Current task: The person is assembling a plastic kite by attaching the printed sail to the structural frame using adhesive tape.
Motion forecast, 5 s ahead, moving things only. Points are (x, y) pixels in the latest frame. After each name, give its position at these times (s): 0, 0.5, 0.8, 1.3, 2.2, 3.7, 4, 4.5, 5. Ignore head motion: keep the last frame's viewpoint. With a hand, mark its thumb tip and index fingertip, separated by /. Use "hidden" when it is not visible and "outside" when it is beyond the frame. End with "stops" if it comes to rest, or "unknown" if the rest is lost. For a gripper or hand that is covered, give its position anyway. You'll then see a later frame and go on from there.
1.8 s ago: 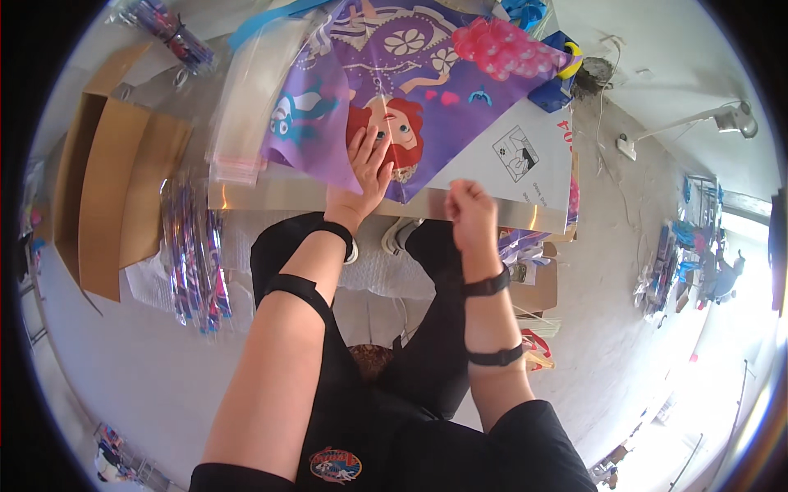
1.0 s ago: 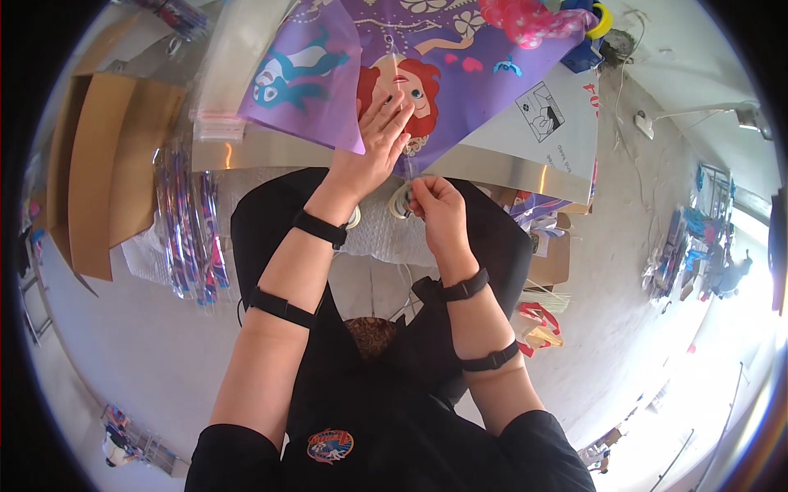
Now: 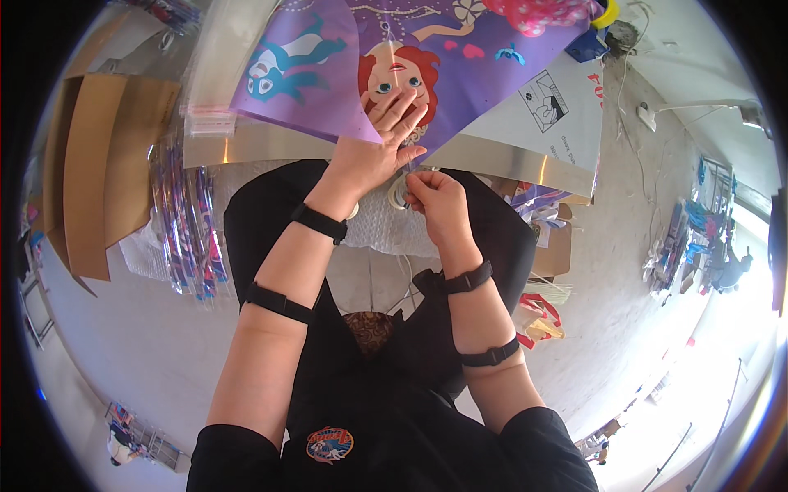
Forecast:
purple princess kite sail: (396, 39) (399, 37) (405, 19) (461, 33) outside outside outside (454, 471) (434, 251)
left hand: (421, 149)/(425, 107) (419, 148)/(427, 105) (397, 148)/(428, 115) (418, 133)/(454, 109) unknown
right hand: (409, 177)/(406, 179) (407, 176)/(410, 174) (411, 177)/(416, 166) (468, 175)/(490, 156) unknown

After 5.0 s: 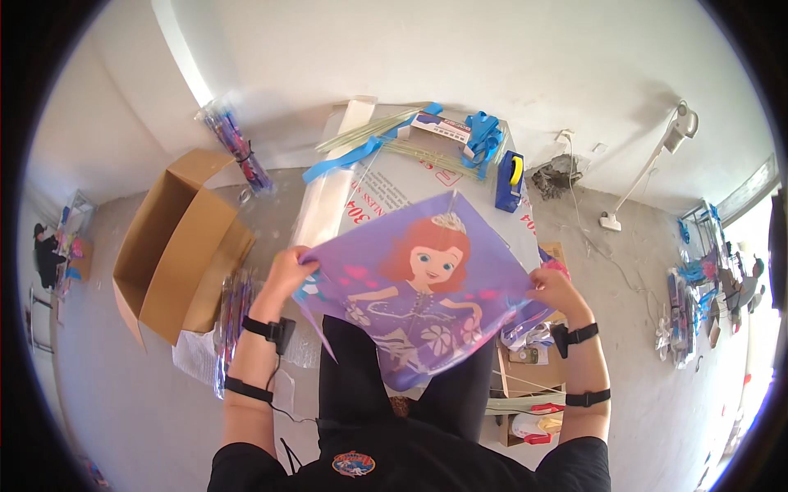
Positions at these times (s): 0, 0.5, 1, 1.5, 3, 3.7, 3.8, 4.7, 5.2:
purple princess kite sail: (421, 295) (404, 246) (397, 249) (391, 246) stops
thin kite rod with white clip: hidden hidden hidden hidden hidden (429, 215) (435, 239) (476, 235) (473, 231)
thin kite rod with white clip: hidden hidden hidden hidden hidden (427, 216) (433, 239) (442, 260) (442, 260)
thin kite rod with white clip: hidden hidden hidden hidden hidden (425, 218) (431, 241) (443, 262) (443, 262)
left hand: (317, 267)/(313, 259) (301, 221)/(301, 213) (365, 220)/(365, 208) (397, 257)/(390, 238) (398, 259)/(391, 240) (396, 257)/(391, 238) (394, 257)/(389, 238) (388, 258)/(381, 237) (452, 235)/(456, 226)
right hand: (531, 289)/(529, 281) (497, 227)/(498, 225) (481, 226)/(480, 218) (472, 206)/(472, 202) (469, 159)/(470, 159) (471, 246)/(473, 247) (470, 266)/(472, 267) (507, 256)/(507, 255) (504, 253)/(504, 251)

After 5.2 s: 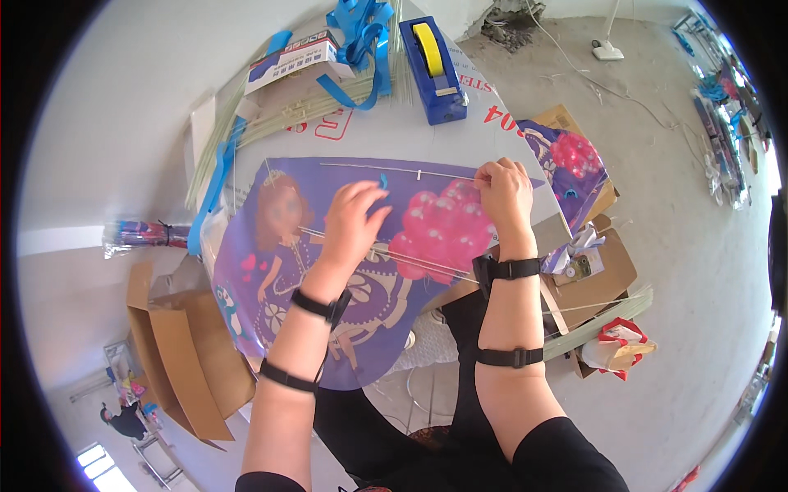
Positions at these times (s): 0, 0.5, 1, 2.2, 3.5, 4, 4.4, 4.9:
left hand: (384, 209)/(382, 194) (421, 181)/(418, 168) (422, 181)/(419, 170) (424, 181)/(420, 171) (425, 180)/(421, 170) (423, 180)/(421, 168) (417, 182)/(414, 167) (414, 181)/(412, 168)
right hand: (485, 182)/(483, 180) (485, 181)/(484, 178) (490, 179)/(488, 179) (501, 180)/(502, 177) (501, 179)/(500, 179) (499, 179)/(498, 178) (452, 185)/(454, 179) (473, 180)/(472, 176)

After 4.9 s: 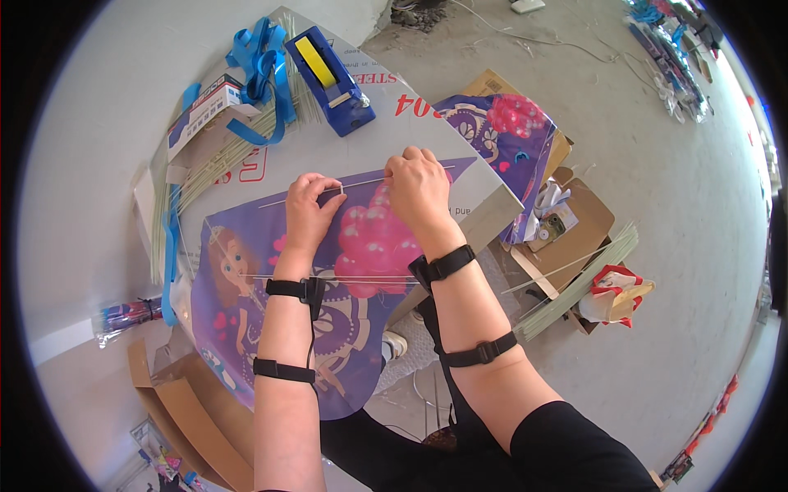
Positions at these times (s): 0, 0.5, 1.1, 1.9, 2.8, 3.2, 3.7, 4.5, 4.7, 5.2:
thin kite rod with white clip: (342, 188) (341, 189) (337, 190) (334, 192) (331, 192) (324, 208) stops
thin kite rod with white clip: (332, 277) (332, 277) (332, 277) (332, 277) (332, 277) (332, 277) (305, 283) (392, 254) (399, 243) (397, 233)
left hand: (342, 198)/(335, 186) (342, 198)/(335, 186) (327, 211)/(315, 188) (322, 219)/(297, 195) (289, 231)/(269, 212) (293, 240)/(275, 221) (331, 337)/(316, 324) (437, 281)/(436, 267) (445, 271)/(443, 259) (446, 272)/(443, 260)
right hand: (399, 179)/(396, 176) (399, 179)/(395, 177) (403, 175)/(399, 173) (405, 174)/(401, 173) (392, 174)/(388, 170) (362, 207)/(355, 207) (357, 262)/(356, 258) (420, 251)/(418, 244) (422, 238)/(420, 232) (418, 150)/(420, 149)

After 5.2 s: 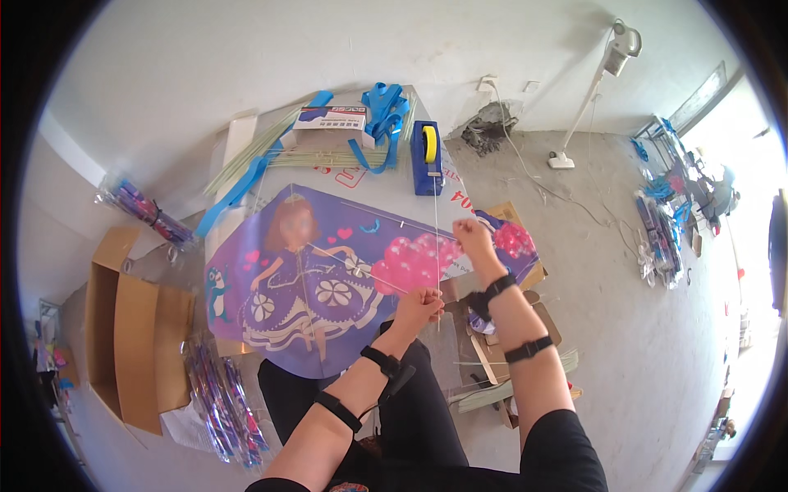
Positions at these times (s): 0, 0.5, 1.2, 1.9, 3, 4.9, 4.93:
thin kite rod with white clip: (437, 252) (441, 247) (436, 255) (431, 258) hidden (321, 247) (320, 247)
left hand: (440, 301)/(440, 295) (445, 304)/(445, 298) (438, 301)/(438, 294) (437, 302)/(436, 296) (392, 217)/(395, 224) (308, 199)/(305, 196) (310, 199)/(307, 195)
right hand: (452, 225)/(453, 226) (436, 169)/(438, 171) (450, 305)/(449, 309) (444, 324)/(443, 327) (447, 329)/(448, 332) (474, 246)/(477, 243) (475, 247)/(478, 244)

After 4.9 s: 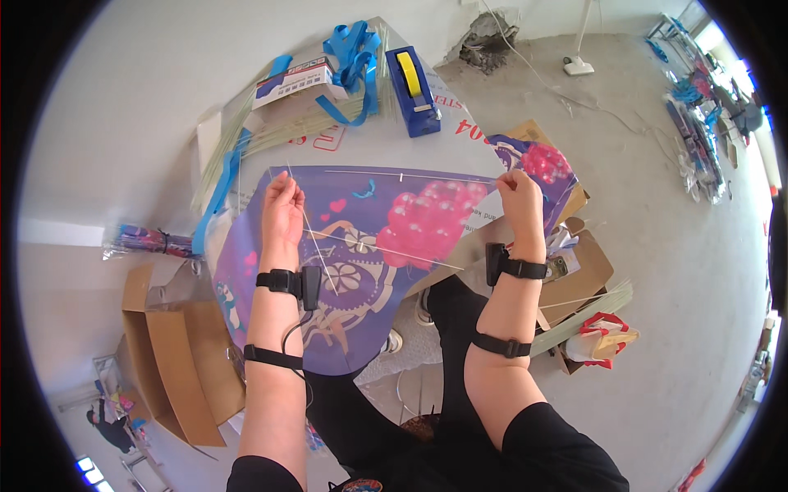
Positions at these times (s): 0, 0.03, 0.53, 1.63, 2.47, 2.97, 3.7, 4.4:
left hand: (285, 181)/(280, 179) (287, 179)/(282, 176) (305, 166)/(304, 165) (317, 170)/(315, 171) stops

